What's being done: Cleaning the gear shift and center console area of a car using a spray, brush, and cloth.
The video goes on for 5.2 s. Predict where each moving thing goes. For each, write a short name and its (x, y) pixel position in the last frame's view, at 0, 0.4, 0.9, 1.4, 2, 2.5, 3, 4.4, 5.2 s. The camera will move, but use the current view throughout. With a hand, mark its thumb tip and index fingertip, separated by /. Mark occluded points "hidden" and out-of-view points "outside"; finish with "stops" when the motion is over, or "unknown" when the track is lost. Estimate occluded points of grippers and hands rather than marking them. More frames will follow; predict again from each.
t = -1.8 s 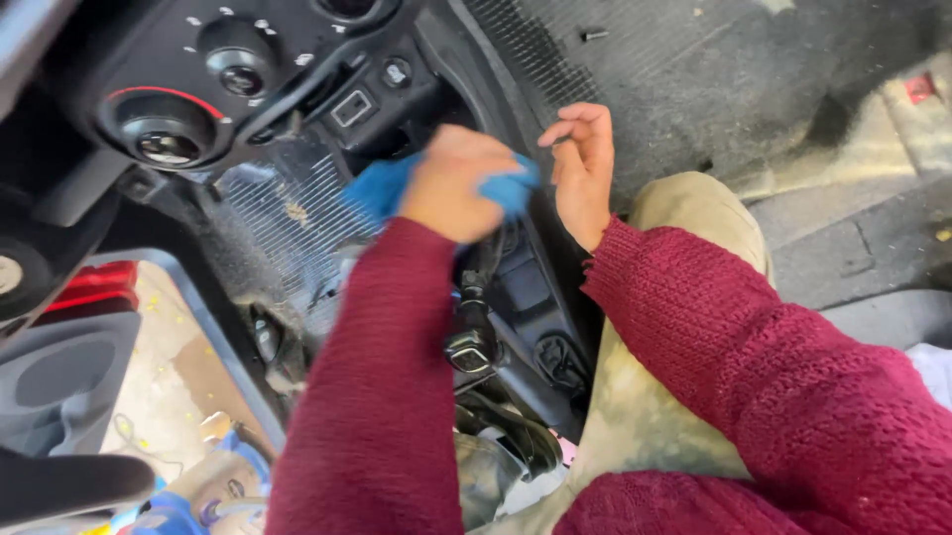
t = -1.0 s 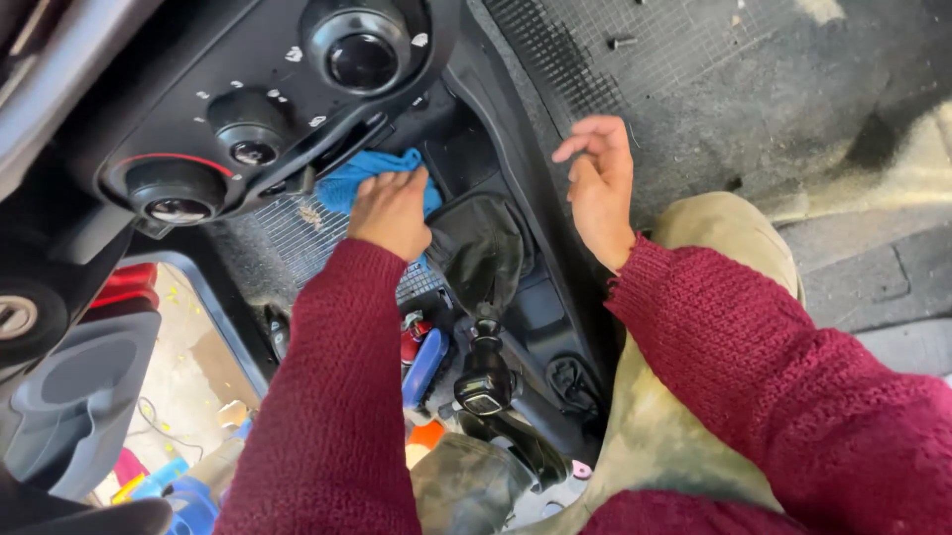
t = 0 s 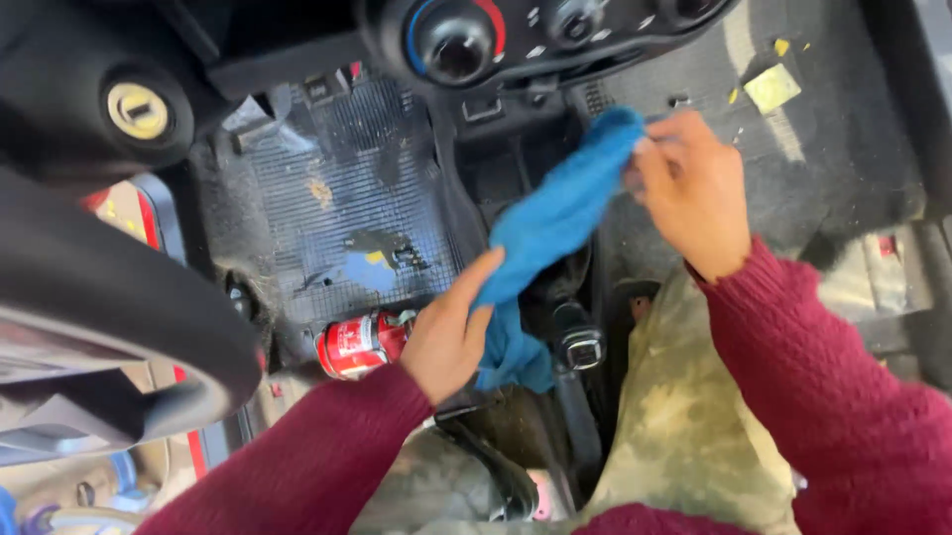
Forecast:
blue microfiber cloth: (538, 238) (503, 247) (523, 274) (524, 248) (511, 264) (519, 252) (573, 243) (575, 241) (569, 213)
left hand: (483, 311)/(502, 257) (490, 276)/(474, 232) (505, 279)/(503, 234) (499, 294)/(492, 251) (492, 271)/(475, 233) (509, 276)/(496, 236) (532, 307)/(546, 255) (551, 277)/(552, 226) (562, 272)/(573, 229)
right hand: (621, 149)/(624, 134) (485, 194)/(476, 173) (507, 211)/(492, 182) (501, 188)/(514, 160) (490, 170)/(502, 142) (490, 202)/(503, 175) (589, 175)/(611, 166) (569, 184)/(567, 175) (573, 198)/(568, 184)

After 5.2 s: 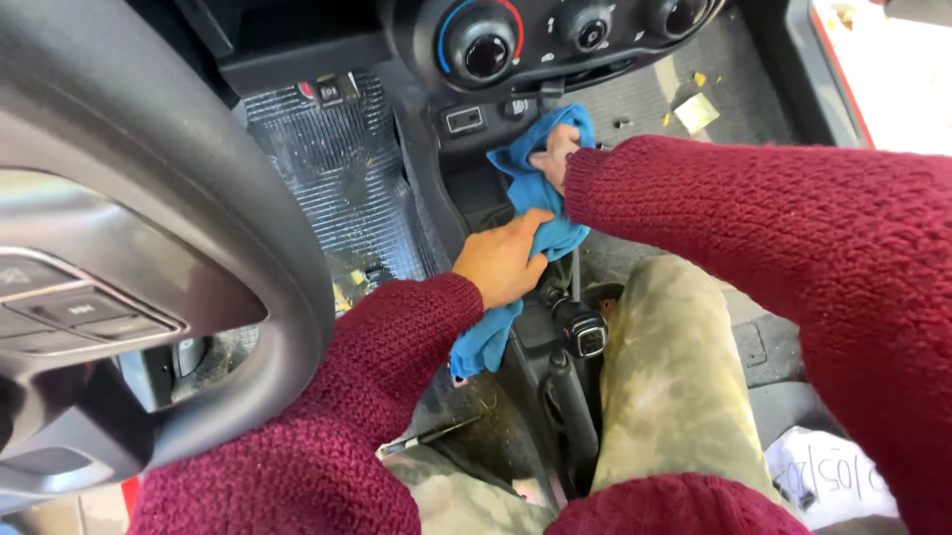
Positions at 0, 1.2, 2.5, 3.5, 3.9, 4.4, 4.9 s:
blue microfiber cloth: (535, 208) (468, 222) (509, 192) (518, 220) (520, 220) (489, 216) (486, 200)
left hand: (541, 255)/(546, 216) (458, 261)/(471, 227) (501, 253)/(524, 230) (505, 269)/(524, 250) (510, 278)/(531, 257) (495, 268)/(514, 249) (502, 275)/(525, 256)
right hand: (534, 199)/(527, 188) (480, 186)/(471, 148) (521, 151)/(526, 140) (531, 168)/(540, 161) (544, 169)/(546, 171) (480, 166)/(478, 138) (475, 183)/(464, 160)

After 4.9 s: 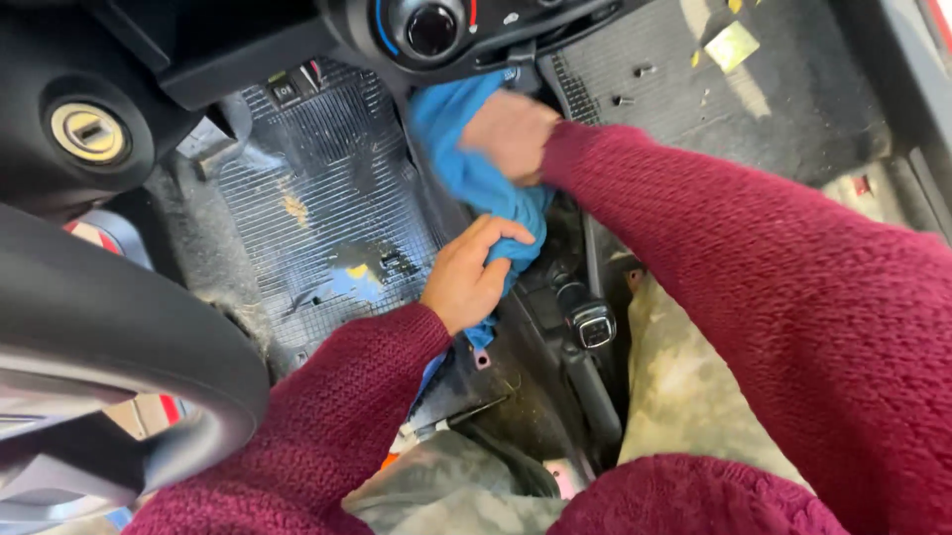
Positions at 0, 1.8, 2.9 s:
blue microfiber cloth: (483, 178) (554, 148) (577, 113)
left hand: (505, 261)/(528, 239) (514, 121)/(520, 107) (543, 74)/(545, 37)
right hand: (474, 159)/(459, 134) (526, 176)/(497, 184) (606, 114)/(602, 93)

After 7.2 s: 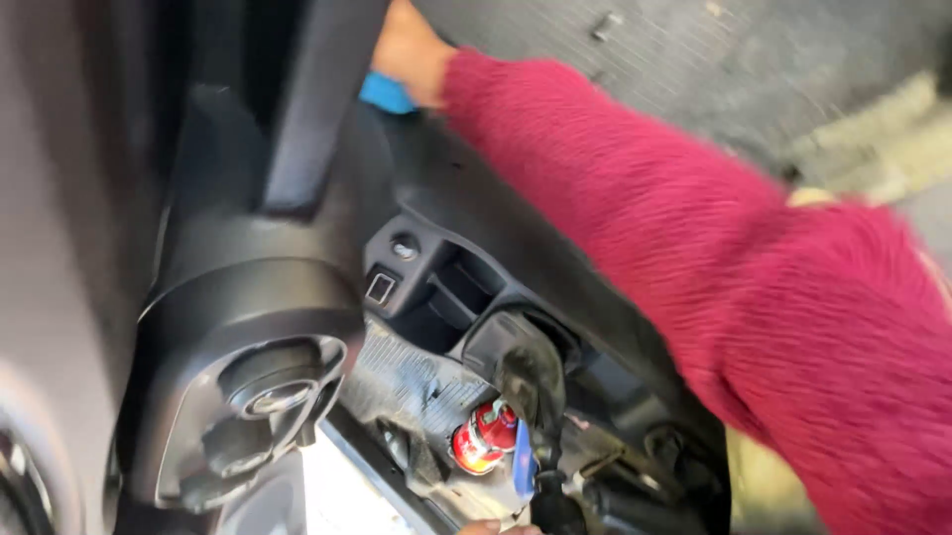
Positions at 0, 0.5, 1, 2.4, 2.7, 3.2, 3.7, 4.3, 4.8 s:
blue microfiber cloth: (385, 92) (351, 167) (285, 215) (355, 248) (363, 307) (388, 159) outside (512, 431) (475, 444)
right hand: (335, 34)/(323, 24) (399, 145)/(362, 159) (275, 204)/(278, 228) (274, 220)/(300, 243) (265, 265)/(278, 288) (345, 166)/(335, 139) outside (507, 425)/(472, 409) unknown

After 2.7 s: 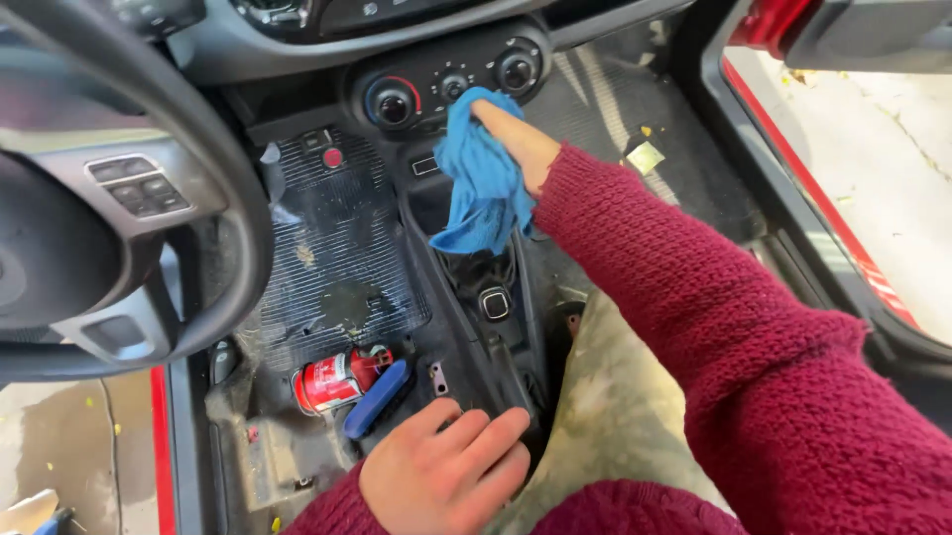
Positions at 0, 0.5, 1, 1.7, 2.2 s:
blue microfiber cloth: (480, 175) (605, 124) (532, 403) (454, 340) (425, 329)
left hand: (497, 479)/(511, 439) (484, 424)/(488, 413) (542, 447)/(498, 372) (459, 359)/(447, 332) (434, 343)/(417, 315)
right hand: (471, 99)/(452, 116) (592, 107)/(588, 94) (549, 422)/(512, 382) (526, 296)/(527, 267) unknown

